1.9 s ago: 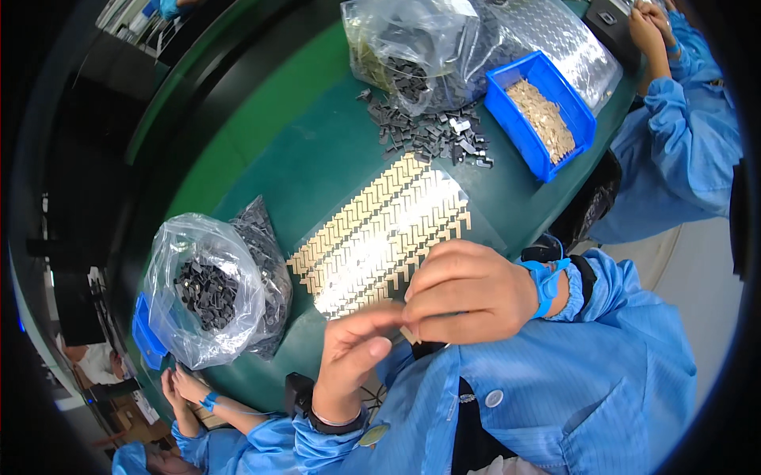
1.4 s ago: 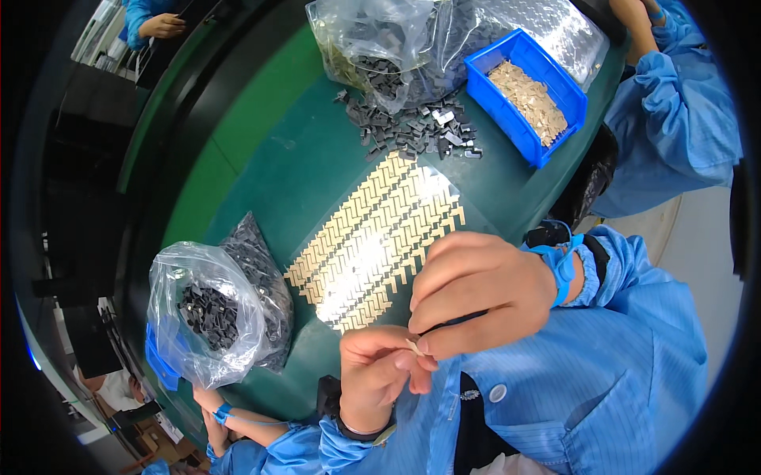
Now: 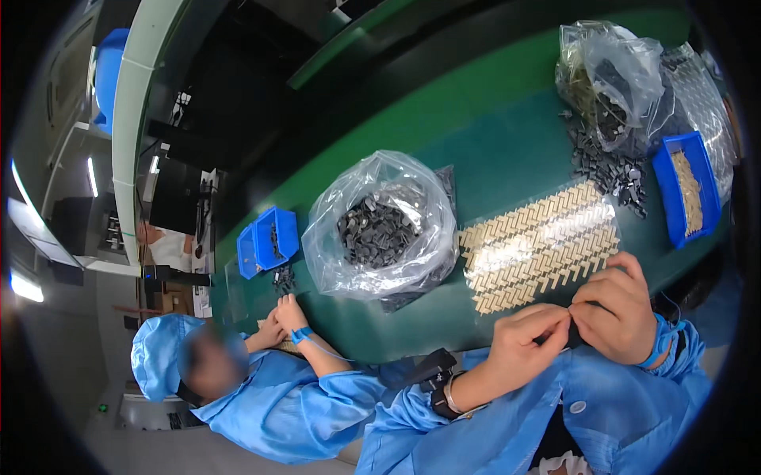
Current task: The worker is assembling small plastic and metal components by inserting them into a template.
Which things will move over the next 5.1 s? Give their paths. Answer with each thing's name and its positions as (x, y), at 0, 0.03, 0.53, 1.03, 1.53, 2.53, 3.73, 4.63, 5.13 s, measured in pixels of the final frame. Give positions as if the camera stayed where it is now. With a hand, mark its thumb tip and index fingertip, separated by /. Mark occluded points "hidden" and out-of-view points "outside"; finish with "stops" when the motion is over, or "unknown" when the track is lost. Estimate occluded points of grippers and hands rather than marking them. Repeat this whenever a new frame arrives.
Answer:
small L-shaped adhesive piece: hidden hidden hidden (561, 313) (570, 303) (554, 290) (555, 300) (528, 284) (559, 301)
left hand: (561, 323)/(566, 314) (560, 321)/(565, 313) (566, 322)/(570, 314) (554, 320)/(561, 316) (561, 312)/(569, 307) (545, 299)/(551, 293) (552, 309)/(554, 298) (521, 290)/(527, 288) (553, 311)/(560, 304)
right hand: (581, 320)/(580, 310) (580, 319)/(580, 309) (584, 319)/(587, 310) (600, 297)/(600, 297) (602, 289)/(602, 296) (571, 302)/(564, 294) (569, 310)/(554, 298) (666, 223)/(660, 220) (705, 179)/(707, 173)

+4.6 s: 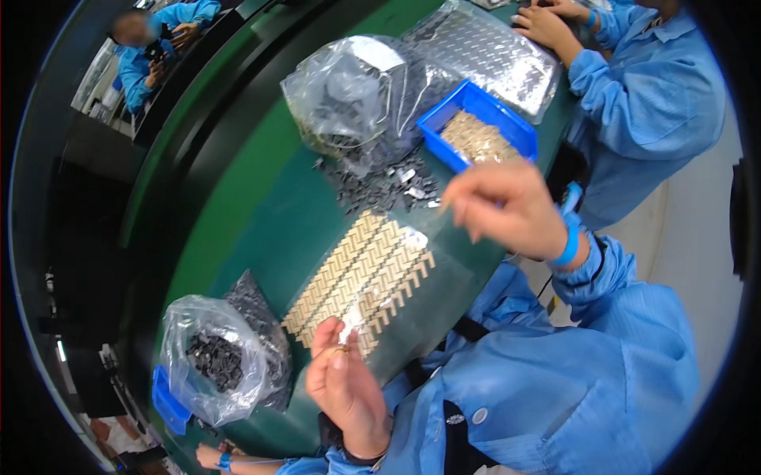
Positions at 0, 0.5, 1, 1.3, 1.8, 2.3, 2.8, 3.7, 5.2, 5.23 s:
small L-shaped adhesive piece: (341, 347) (379, 347) (427, 352) (446, 338) (452, 237) (455, 238) (399, 324) (389, 314) stops
left hand: (337, 356)/(344, 350) (380, 356)/(378, 351) (425, 369)/(432, 365) (433, 346)/(425, 343) (388, 226)/(372, 213) (374, 220)/(369, 209) (374, 332)/(388, 313) (381, 332)/(375, 309) (394, 341)/(376, 314) (394, 342)/(377, 314)
right hand: (461, 207)/(452, 209) (504, 121)/(505, 113) (438, 339)/(437, 333) (449, 329)/(448, 322) (465, 235)/(466, 232) (468, 238)/(467, 234) (413, 327)/(411, 319) (406, 316)/(405, 312) (400, 327)/(402, 318) (399, 327)/(403, 319)

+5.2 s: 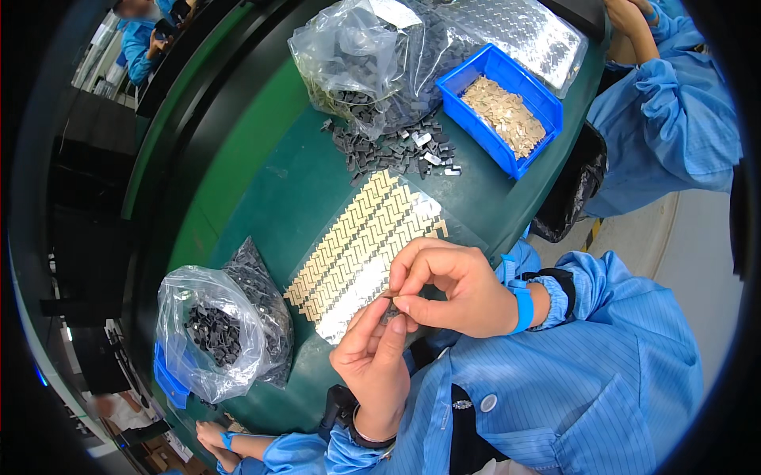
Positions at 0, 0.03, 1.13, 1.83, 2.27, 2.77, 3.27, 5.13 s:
left hand: (397, 324)/(379, 294) (397, 324)/(380, 294) (383, 326)/(383, 303) (385, 316)/(380, 291) (382, 318)/(379, 293) stops

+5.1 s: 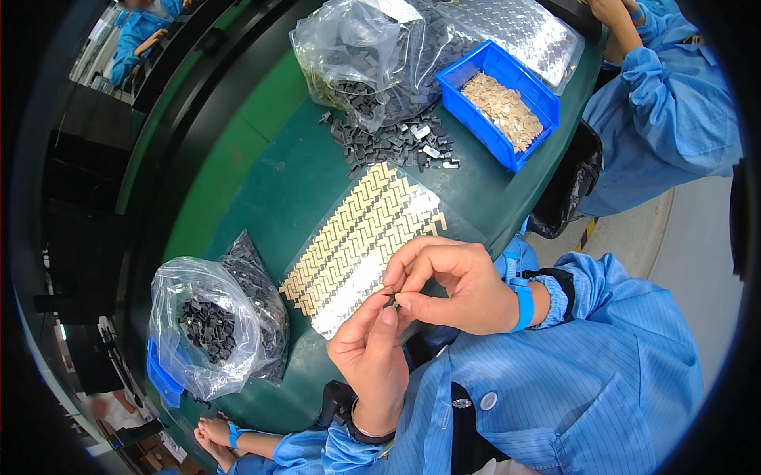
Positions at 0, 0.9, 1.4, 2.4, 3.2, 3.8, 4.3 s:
small black plastic part: (392, 304) (391, 310) (411, 313) (412, 294) (221, 387) hidden hidden
left hand: (383, 314)/(381, 292) (393, 323)/(362, 294) (413, 321)/(384, 276) (391, 305)/(401, 284) (230, 395)/(207, 377) (281, 339)/(253, 323) (353, 153)/(369, 121)
right hand: (404, 303)/(411, 298) (405, 315)/(404, 296) (419, 311)/(421, 309) (420, 298)/(433, 277) (460, 288)/(472, 271) unknown

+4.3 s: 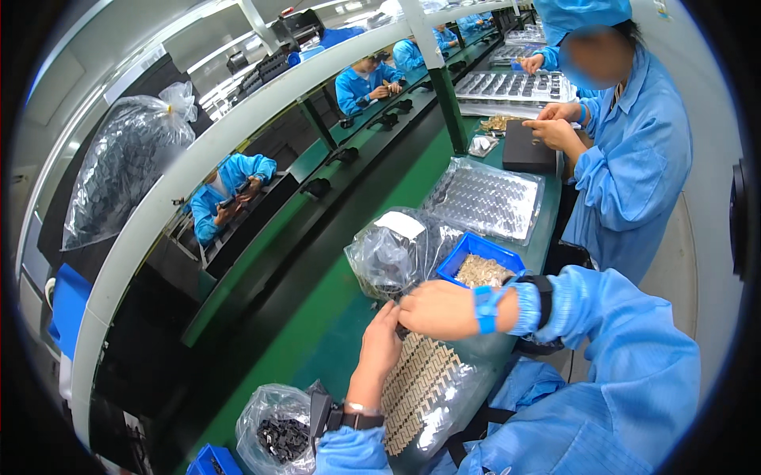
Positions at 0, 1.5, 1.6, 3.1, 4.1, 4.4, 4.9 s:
large labeled clear bag of black parts: (396, 252) (405, 253) (402, 254) (405, 264) (403, 266) stops
left hand: (392, 329)/(400, 307) (423, 277)/(393, 255) (423, 279)/(393, 258) (422, 303)/(422, 289) (425, 332)/(424, 318) (425, 339)/(420, 320) (363, 331)/(362, 329)
right hand: (421, 325)/(417, 318) (464, 364)/(447, 347) (451, 369)/(432, 348) (421, 281)/(437, 269) (429, 279)/(427, 262) (428, 274)/(427, 258) (446, 340)/(434, 314)

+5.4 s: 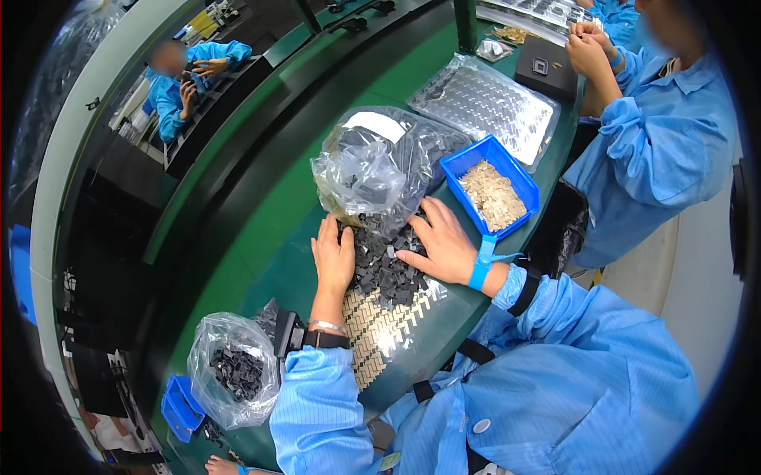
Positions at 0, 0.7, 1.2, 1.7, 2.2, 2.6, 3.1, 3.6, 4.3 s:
open clear bag of black parts: (237, 368) (237, 368) (237, 368) (237, 368) (237, 368) (237, 368) (237, 368) (243, 363) (234, 392)
left hand: (348, 229)/(333, 213) (362, 244)/(343, 223) (354, 167)/(344, 157) (336, 168)/(331, 157) (340, 178)/(338, 161) (427, 309)/(374, 253) (407, 371)/(370, 341) (303, 377)/(238, 412) (288, 412)/(228, 432)
right hand: (402, 254)/(410, 217) (405, 240)/(413, 225) (408, 234)/(414, 224) (412, 228)/(416, 217) (410, 223)/(416, 199) (418, 207)/(435, 171) (421, 197)/(425, 164) (448, 299)/(438, 289) (427, 348)/(418, 347)

